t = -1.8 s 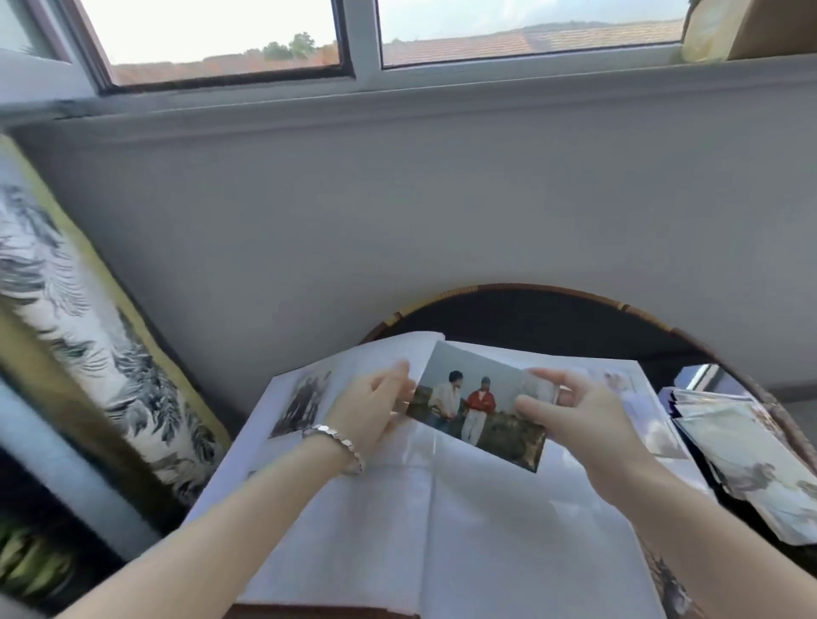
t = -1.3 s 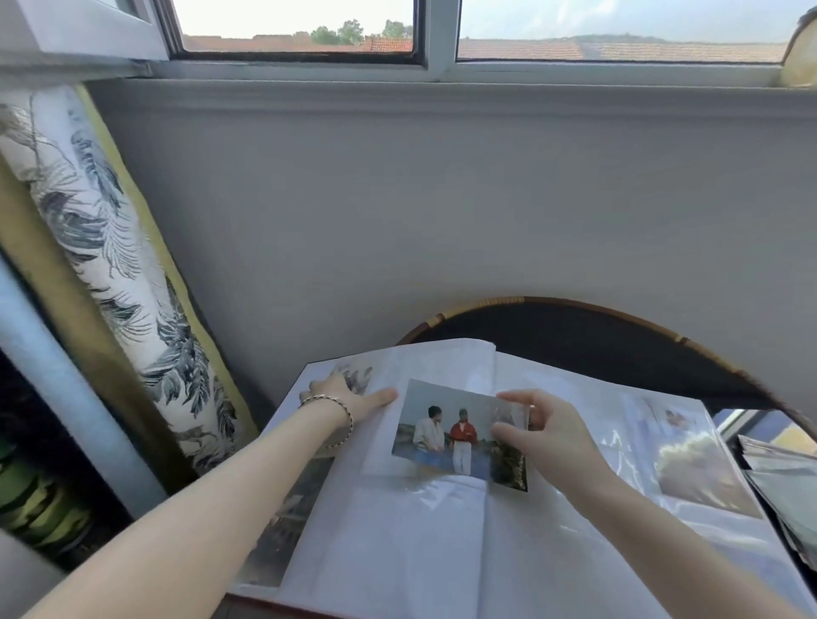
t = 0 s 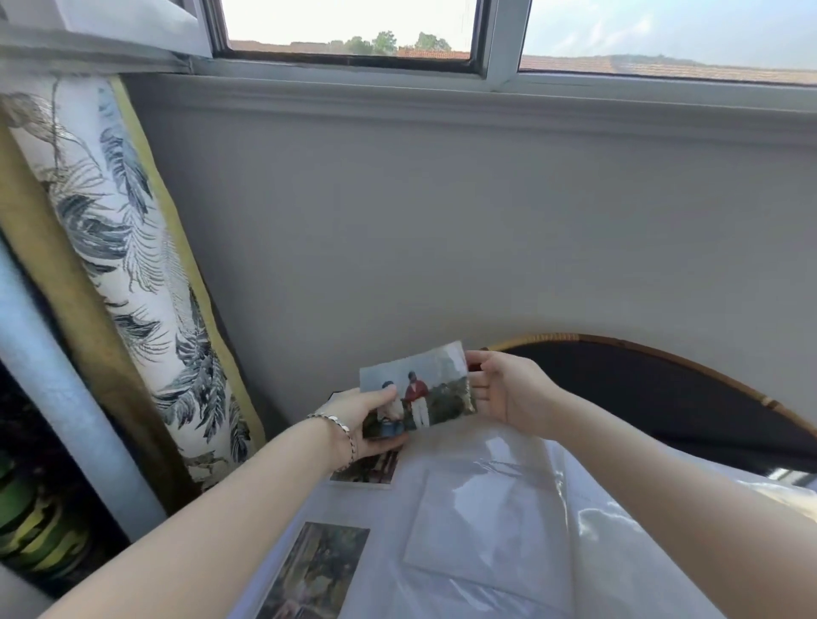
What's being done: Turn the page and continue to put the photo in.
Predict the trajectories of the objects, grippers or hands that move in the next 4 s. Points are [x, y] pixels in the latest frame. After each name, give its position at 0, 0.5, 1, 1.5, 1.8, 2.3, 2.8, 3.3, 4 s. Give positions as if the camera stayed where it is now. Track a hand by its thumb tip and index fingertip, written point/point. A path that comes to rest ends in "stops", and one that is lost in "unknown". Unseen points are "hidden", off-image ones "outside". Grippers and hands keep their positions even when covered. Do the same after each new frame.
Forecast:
photo of two people, one in a red jacket: [416, 391] [358, 388] [367, 402] [393, 403] [396, 400] [405, 396] [389, 395] [394, 400] [422, 416]
left hand: [398, 394]/[397, 393] [336, 388]/[333, 390] [348, 389]/[343, 394] [371, 397]/[368, 393] [375, 388]/[375, 384] [385, 381]/[383, 380] [366, 380]/[358, 389] [381, 377]/[371, 377] [403, 383]/[402, 397]
right hand: [477, 378]/[454, 363] [451, 418]/[421, 423] [450, 417]/[444, 424] [453, 395]/[444, 405] [452, 395]/[444, 403] [458, 399]/[448, 402] [451, 394]/[441, 398] [448, 406]/[434, 413] [424, 386]/[420, 373]

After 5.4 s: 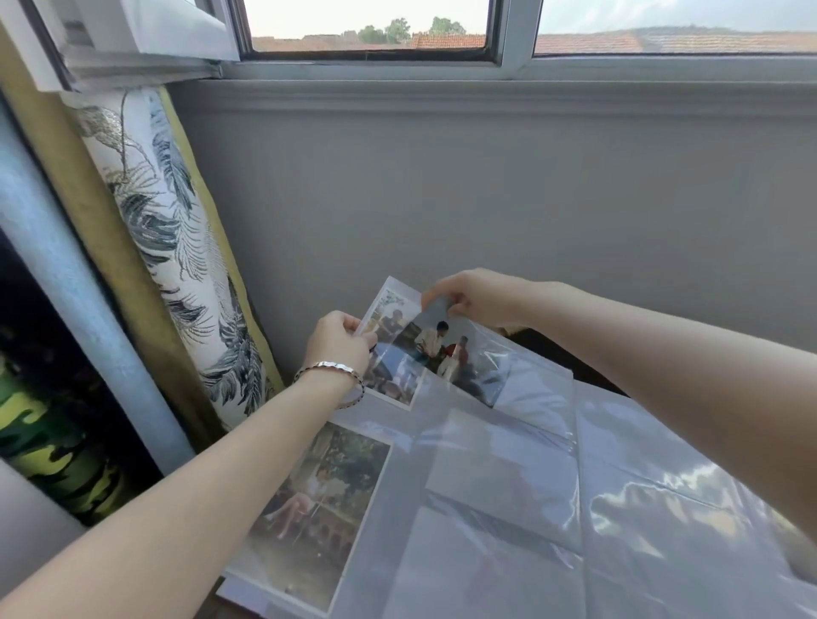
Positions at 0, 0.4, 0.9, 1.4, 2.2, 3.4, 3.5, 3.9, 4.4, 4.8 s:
photo of two people, one in a red jacket: [453, 352] [469, 364] [485, 379] [483, 377] [498, 389] [510, 394] [511, 396] [512, 398] [499, 405] [515, 403]
album page with clear plastic pockets: [419, 457] [419, 461] [420, 466] [417, 462] [417, 465] [418, 466] [418, 466] [418, 467] [423, 485] [437, 510]
left hand: [371, 328]/[364, 326] [371, 326]/[364, 325] [369, 333]/[364, 333] [367, 331]/[360, 331] [366, 336]/[362, 337] [368, 338]/[361, 341] [368, 337]/[361, 340] [368, 339]/[360, 343] [371, 369]/[359, 367] [542, 445]/[530, 412]
right hand: [451, 304]/[418, 305] [449, 311]/[422, 324] [443, 335]/[435, 347] [445, 326]/[429, 343] [465, 356]/[432, 366] [474, 373]/[465, 376] [477, 375]/[468, 377] [466, 370]/[446, 375] [499, 415]/[491, 405] [551, 458]/[529, 433]

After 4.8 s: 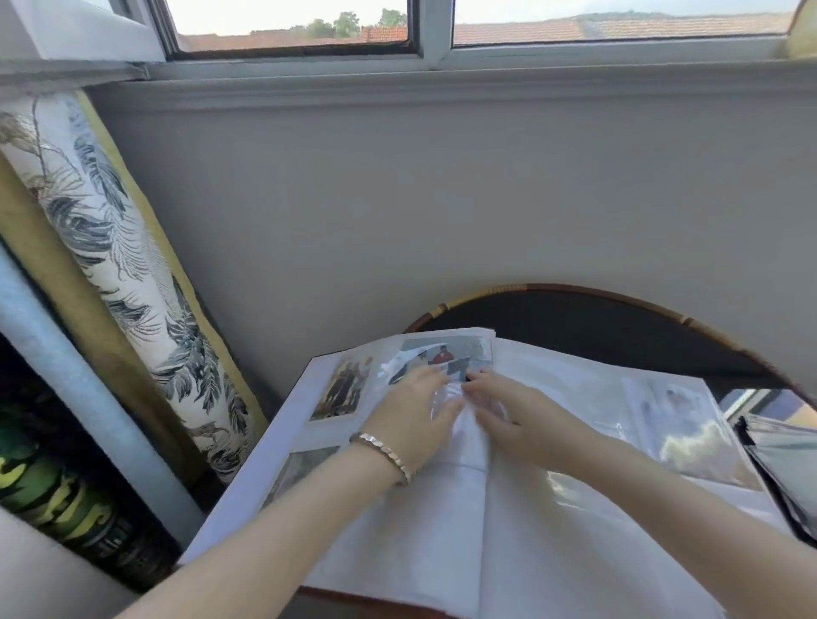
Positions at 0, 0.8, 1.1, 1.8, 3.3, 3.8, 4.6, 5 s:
faded black-and-white photo of a standing figure: [790, 462] outside outside [424, 396] [323, 428] [341, 432] [393, 429] [399, 435]
left hand: [462, 392]/[455, 367] [505, 416]/[501, 389] [503, 416]/[499, 392] [383, 375]/[386, 363] [291, 416]/[291, 418] [319, 421]/[321, 416] [334, 432]/[356, 411] [332, 450]/[343, 415]
right hand: [472, 403]/[455, 385] outside outside [443, 374]/[442, 329] [383, 419]/[377, 426] [392, 398]/[375, 396] [365, 387]/[334, 390] [376, 397]/[334, 405]

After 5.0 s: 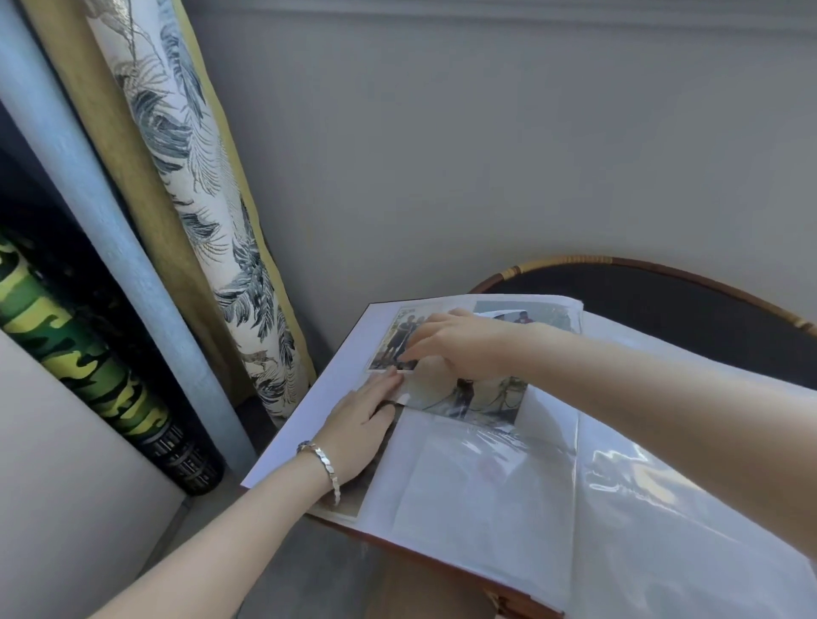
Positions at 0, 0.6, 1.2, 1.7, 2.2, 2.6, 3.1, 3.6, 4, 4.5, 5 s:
faded black-and-white photo of a standing figure: [462, 394] [494, 403] [496, 401] [508, 381] [511, 383] [510, 390] stops
white-bordered photo of a person on a lawn: outside outside outside outside outside outside outside outside outside [645, 449] [360, 381]
album page with clear plastic pockets: [438, 421] [438, 421] [434, 416] [425, 370] [422, 378] [434, 411] stops
left hand: [391, 398]/[404, 364] [387, 398]/[396, 366] [384, 374]/[349, 370] [362, 279]/[345, 296] [359, 292]/[343, 310] [369, 365]/[354, 348] [580, 435]/[536, 409] [585, 421]/[560, 362] [583, 418]/[558, 362] [548, 408]/[547, 410] [323, 371]/[329, 373]
right hand: [442, 352]/[396, 353] [453, 357]/[418, 383] [459, 364]/[423, 380] [462, 305]/[430, 339] [475, 312]/[430, 347] [519, 417]/[509, 416] [725, 488]/[692, 473] outside outside [635, 482]/[623, 438] [427, 472]/[385, 435]

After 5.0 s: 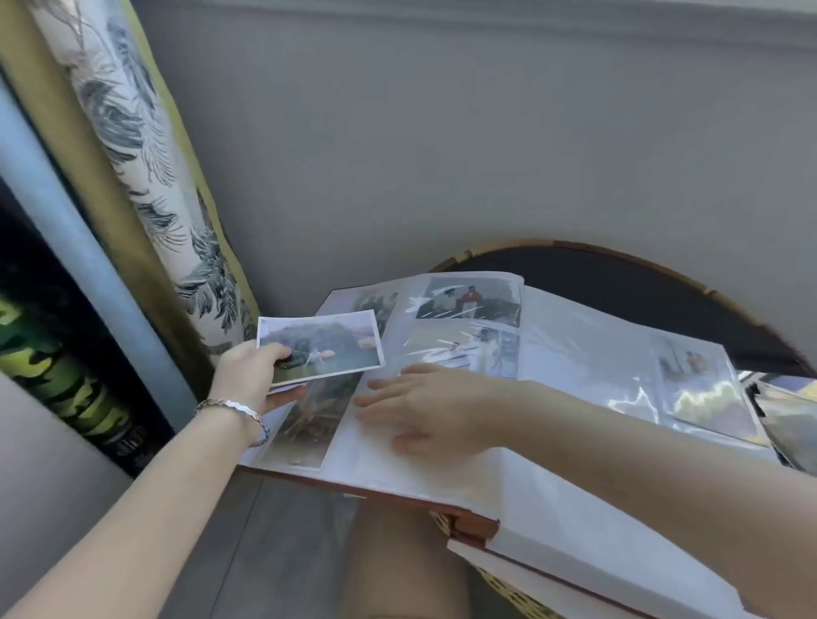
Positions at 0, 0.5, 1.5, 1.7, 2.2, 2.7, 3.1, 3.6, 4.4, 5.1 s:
white-bordered photo of a person on a lawn: [320, 347] [298, 370] [312, 426] [314, 423] [337, 425] [374, 442] [407, 445] [401, 434] [415, 439] [427, 435]
left hand: [287, 347]/[292, 347] [266, 364]/[275, 364] [292, 422]/[306, 410] [294, 416]/[310, 407] [317, 415]/[332, 407] [333, 412]/[335, 409] [359, 419]/[359, 418] [368, 420]/[352, 393] [372, 422]/[350, 420] [374, 381]/[353, 386]
right hand: [385, 426]/[346, 398] [387, 415]/[361, 410] [393, 403]/[363, 384] [393, 400]/[366, 382] [388, 397]/[369, 376] [433, 353]/[419, 346] [473, 374]/[458, 357] [420, 370]/[406, 355] [364, 382]/[344, 387] [361, 361]/[350, 367]

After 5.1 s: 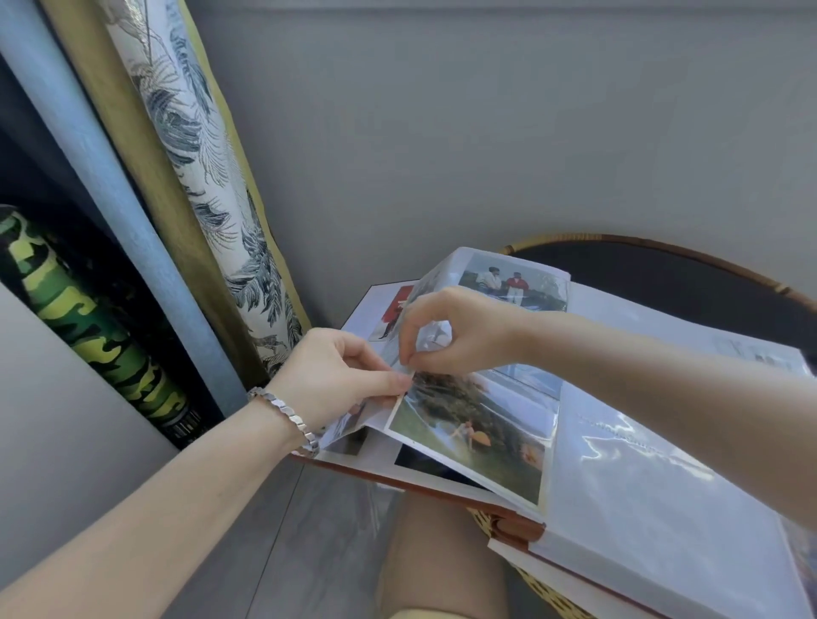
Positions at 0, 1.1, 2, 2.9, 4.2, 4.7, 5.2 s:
white-bordered photo of a person on a lawn: [472, 434] [478, 439] [438, 425] stops
photo of three people in tall grass: hidden hidden outside outside [786, 375] [795, 368] [748, 372]
left hand: [418, 377]/[397, 382] [406, 402]/[393, 386] [610, 369]/[597, 358] [615, 349]/[602, 345] [667, 388]/[659, 347] [669, 386]/[660, 348] [669, 385]/[631, 323]
right hand: [404, 357]/[393, 362] [427, 351]/[389, 360] outside outside outside outside [803, 385]/[793, 380]

